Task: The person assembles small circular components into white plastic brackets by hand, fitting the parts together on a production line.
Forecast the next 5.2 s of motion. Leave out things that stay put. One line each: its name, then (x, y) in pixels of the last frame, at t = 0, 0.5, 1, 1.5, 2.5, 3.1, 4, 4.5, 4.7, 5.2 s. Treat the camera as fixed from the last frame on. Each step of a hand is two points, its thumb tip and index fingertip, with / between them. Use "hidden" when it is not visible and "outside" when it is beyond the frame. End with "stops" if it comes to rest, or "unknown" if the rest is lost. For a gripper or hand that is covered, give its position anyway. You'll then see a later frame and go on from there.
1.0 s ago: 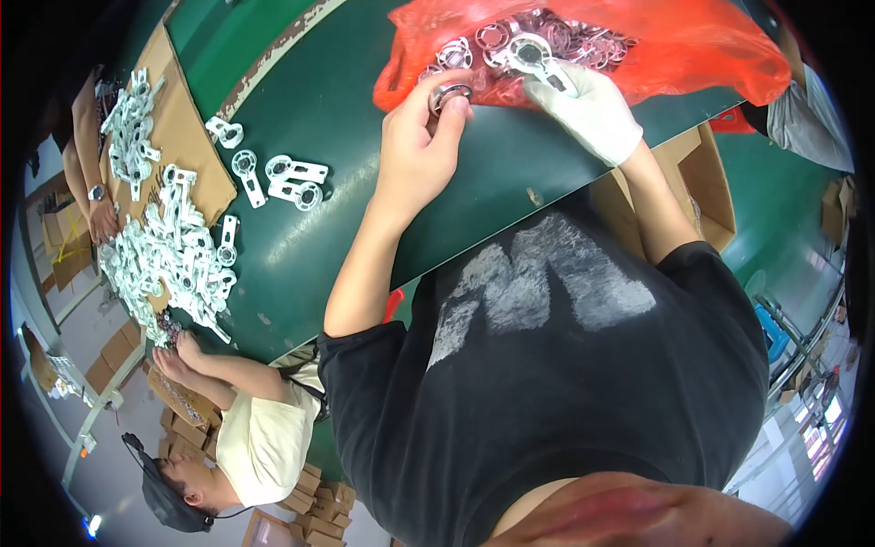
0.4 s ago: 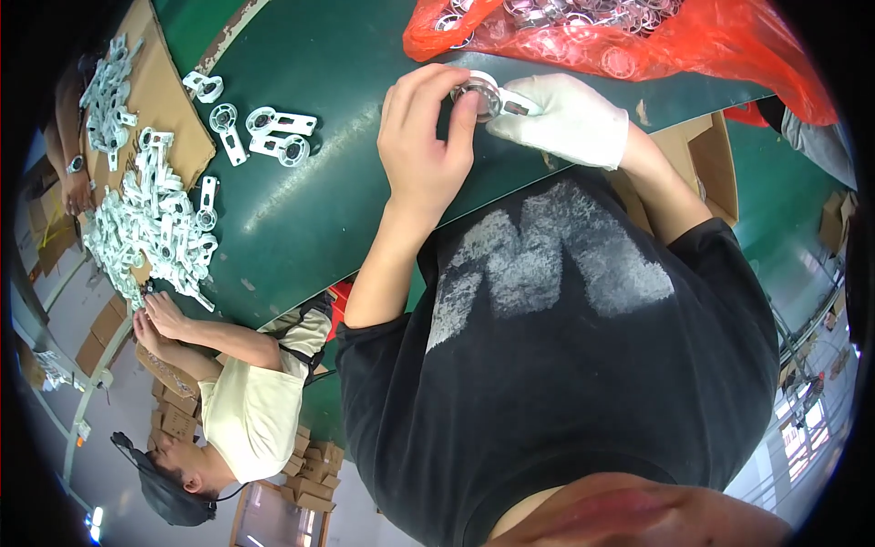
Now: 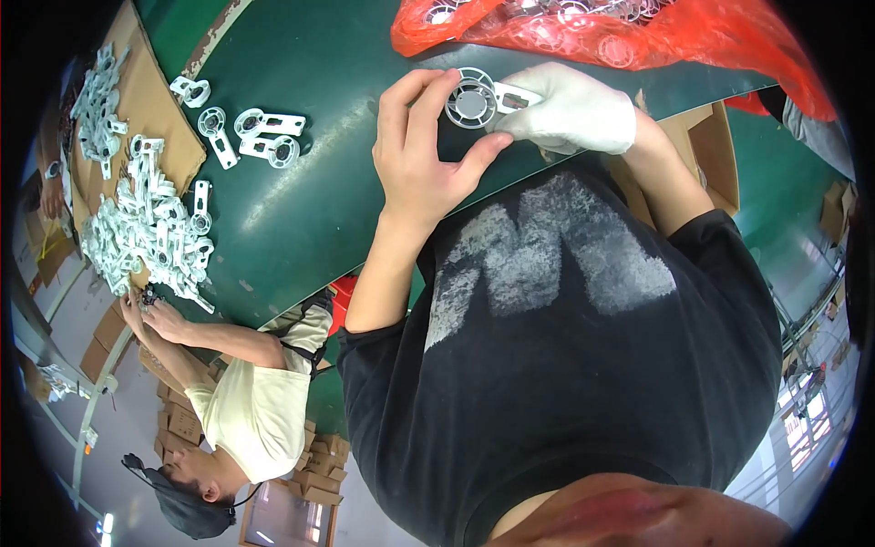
white plastic bracket: (491, 100) (505, 106) (511, 108) (508, 127) (420, 131) hidden hidden hidden hidden hidden
small round spoked ring: (470, 103) (473, 107) (473, 110) (479, 128) (421, 111) hidden hidden hidden hidden hidden
white plastic bracket: (267, 123) (267, 123) (267, 123) (267, 123) (267, 123) (268, 130) (559, 96) (511, 111) stops
small round spoked ring: hidden hidden hidden hidden hidden hidden (438, 23) (497, 108) (492, 112) (488, 111)
left hand: (505, 130)/(459, 71) (479, 131)/(481, 74) (486, 136)/(483, 76) (484, 150)/(496, 99) (427, 104)/(433, 82) (269, 111)/(240, 113) (453, 34)/(429, 9) (483, 122)/(499, 101) (502, 137)/(494, 106) (513, 137)/(488, 124)
right hand: (501, 127)/(508, 127) (507, 142)/(513, 141) (510, 146)/(514, 147) (500, 149)/(508, 148) (473, 144)/(476, 124) (481, 122)/(477, 119) (536, 107)/(538, 84) (517, 126)/(516, 111) (510, 135)/(503, 117) (506, 143)/(511, 134)

